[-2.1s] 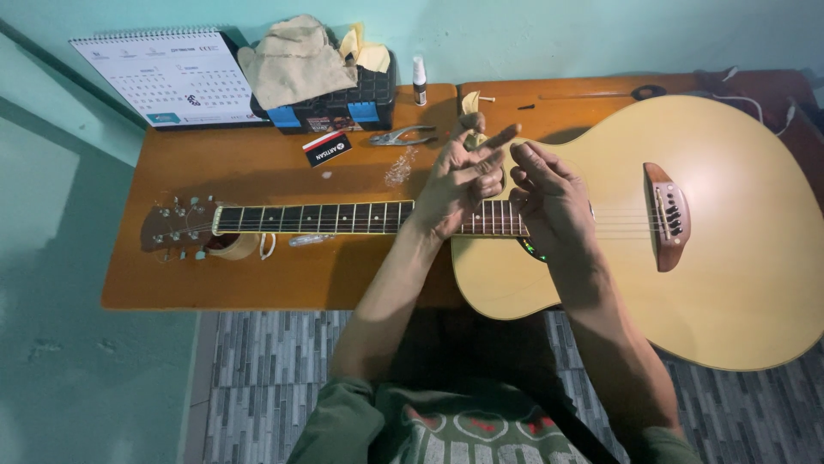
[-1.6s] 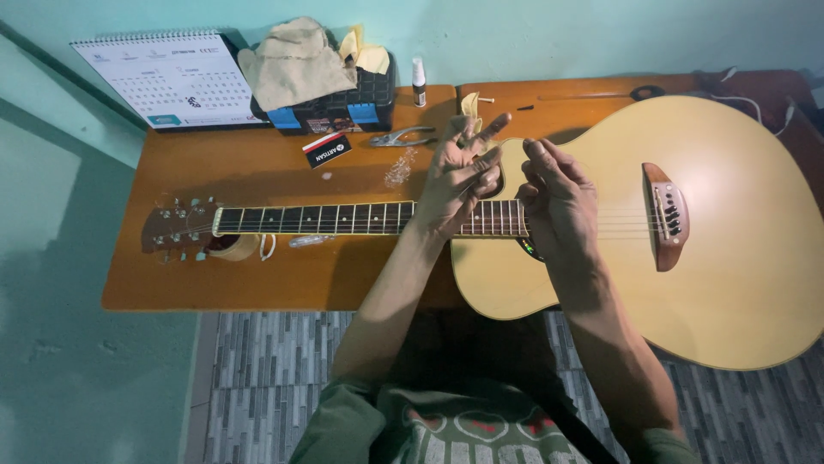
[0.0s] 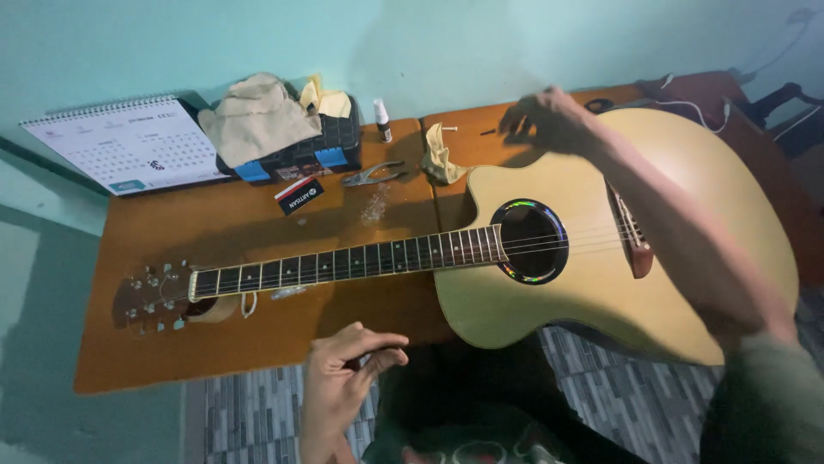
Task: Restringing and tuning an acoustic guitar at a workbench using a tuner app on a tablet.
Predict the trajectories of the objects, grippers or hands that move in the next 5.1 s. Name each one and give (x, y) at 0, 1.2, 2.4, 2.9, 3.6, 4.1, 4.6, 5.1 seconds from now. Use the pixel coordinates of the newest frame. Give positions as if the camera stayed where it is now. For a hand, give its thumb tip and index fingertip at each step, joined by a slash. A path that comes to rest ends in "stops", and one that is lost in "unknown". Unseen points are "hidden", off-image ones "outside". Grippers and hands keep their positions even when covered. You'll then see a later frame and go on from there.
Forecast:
thin steel guitar string: (407, 347) (499, 249) (545, 242) (540, 235) (585, 220) (634, 200) (633, 203) (628, 207)
small black bridge pin: (488, 131) hidden hidden hidden hidden hidden (639, 206) (631, 208)
left hand: (404, 357)/(404, 343) (511, 261)/(499, 252) (463, 287)/(466, 273) (452, 291)/(452, 276) (539, 236)/(529, 209) (619, 200)/(618, 211) (628, 207)/(626, 201) (623, 207)/(623, 212)
right hand: (505, 152)/(498, 141) (525, 259)/(511, 242) (635, 196)/(639, 190) (639, 194)/(637, 186) (643, 215)/(652, 206) (655, 198)/(646, 197) (650, 205)/(640, 205) (642, 204)/(639, 212)

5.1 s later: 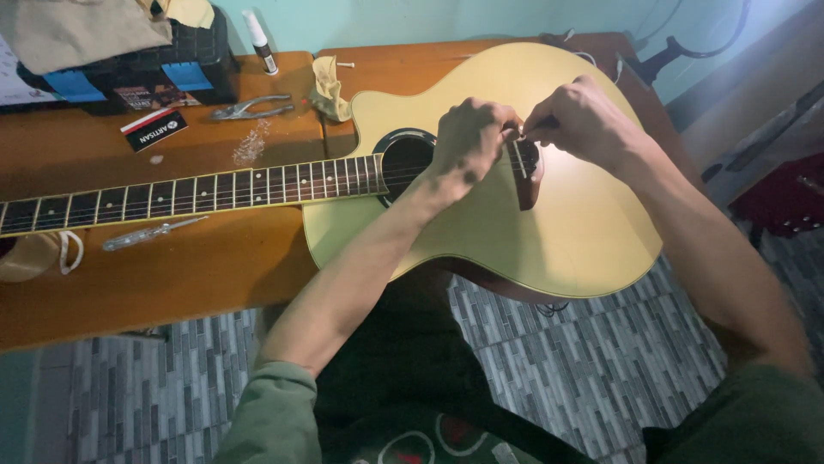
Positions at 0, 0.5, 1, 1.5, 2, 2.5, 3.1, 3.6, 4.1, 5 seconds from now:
thin steel guitar string: (518, 133) (514, 133) (511, 130) (496, 123) (356, 188) (331, 181) (300, 195) (24, 144) (173, 131) (372, 114)
small black bridge pin: (523, 137) (512, 141) hidden hidden hidden hidden hidden hidden (435, 183) hidden
left hand: (513, 133)/(513, 137) (499, 138)/(495, 141) (533, 128)/(501, 139) (491, 124)/(487, 132) (351, 192)/(357, 203) (281, 220)/(288, 231) (250, 232)/(258, 250) outside (248, 150)/(263, 154) (358, 116)/(368, 75)
right hand: (533, 131)/(529, 140) (531, 147)/(525, 136) (534, 145)/(529, 125) (548, 129)/(538, 110) (486, 159)/(461, 127) (332, 183)/(333, 179) (303, 187)/(304, 194) (123, 104)/(147, 133) unknown

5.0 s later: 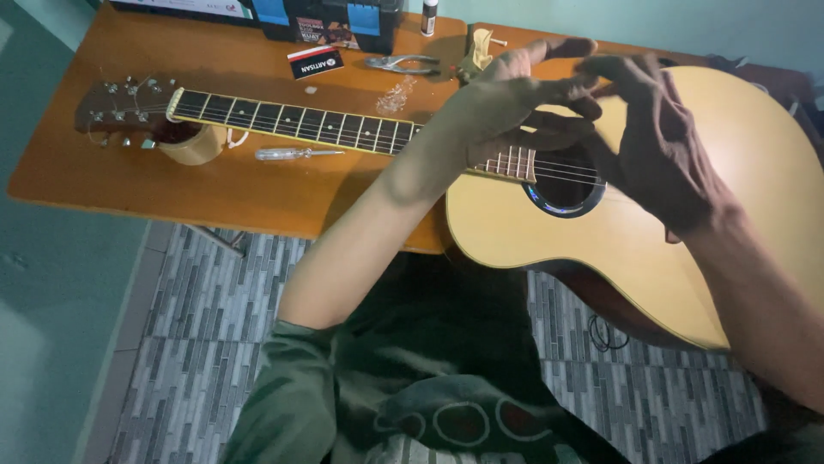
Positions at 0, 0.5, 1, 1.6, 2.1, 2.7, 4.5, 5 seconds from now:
thin steel guitar string: (592, 88) (605, 94) (613, 60) (598, 75) (570, 63) (533, 56) (19, 31) (72, 36)
left hand: (587, 85)/(590, 48) (574, 102)/(585, 23) (527, 73)/outside (547, 78)/(557, 71) (559, 76)/(564, 64) (511, 69)/(508, 59) outside/(15, 41) (43, 24)/(57, 63)
right hand: (583, 113)/(602, 66) (681, 67)/(648, 49) (642, 89)/(650, 83) (657, 90)/(654, 80) (636, 44)/(586, 75) (547, 97)/(518, 77) unknown

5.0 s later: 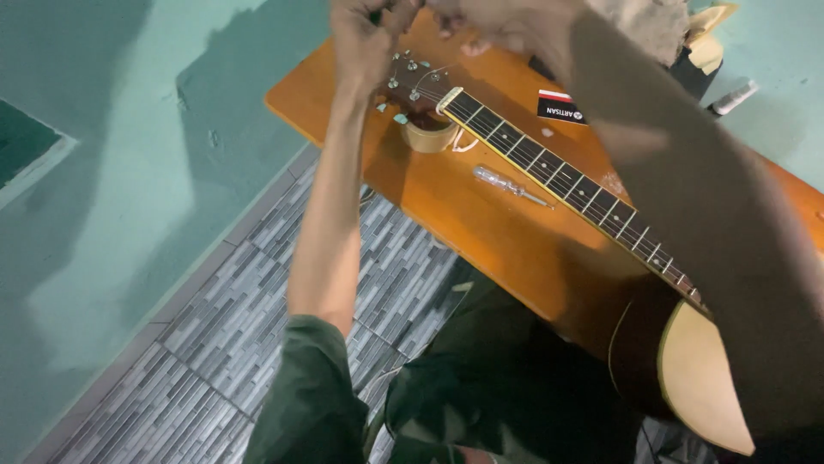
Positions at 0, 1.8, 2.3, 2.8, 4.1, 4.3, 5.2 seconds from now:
thin steel guitar string: (427, 10) hidden hidden hidden (424, 30) (403, 45) (400, 65)

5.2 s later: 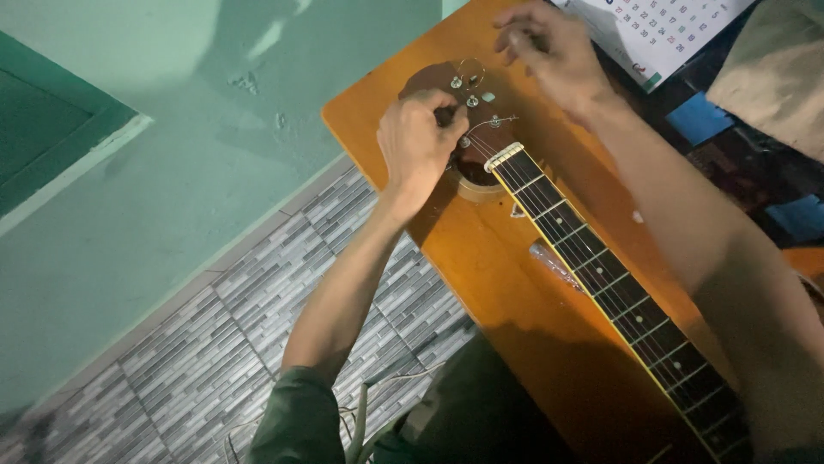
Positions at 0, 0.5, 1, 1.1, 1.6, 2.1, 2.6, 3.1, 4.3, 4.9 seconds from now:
right hand: (516, 38)/(497, 27) (504, 80)/(487, 75) (496, 87)/(479, 82) (495, 85)/(478, 83) (492, 90)/(475, 86) (493, 90)/(476, 88) (487, 101)/(473, 90) (487, 103)/(474, 94) (494, 95)/(476, 88) (494, 92)/(477, 88)

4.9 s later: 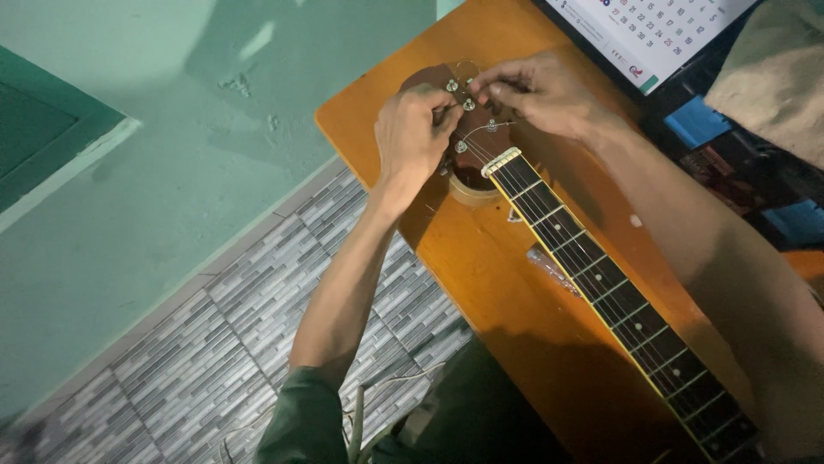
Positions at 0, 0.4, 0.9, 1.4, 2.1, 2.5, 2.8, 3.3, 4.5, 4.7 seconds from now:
thin steel guitar string: (465, 103) (463, 106) (465, 104) (466, 104) (480, 93) (485, 102) (496, 96) (508, 100) (496, 105) (493, 114)
left hand: (458, 109)/(455, 118) (456, 116)/(451, 124) (449, 111)/(454, 125) (451, 109)/(454, 126) (452, 113)/(443, 71) (421, 137)/(465, 110) (444, 123)/(466, 124) (461, 144)/(456, 116) (467, 123)/(484, 107) (472, 128)/(481, 115)
right hand: (490, 95)/(472, 91) (489, 96)/(471, 91) (493, 99)/(474, 91) (494, 96)/(472, 91) (508, 65)/(508, 71) (591, 56)/(589, 85) (583, 69)/(606, 103) (570, 76)/(592, 107) (659, 40)/(650, 45) (665, 41)/(659, 41)

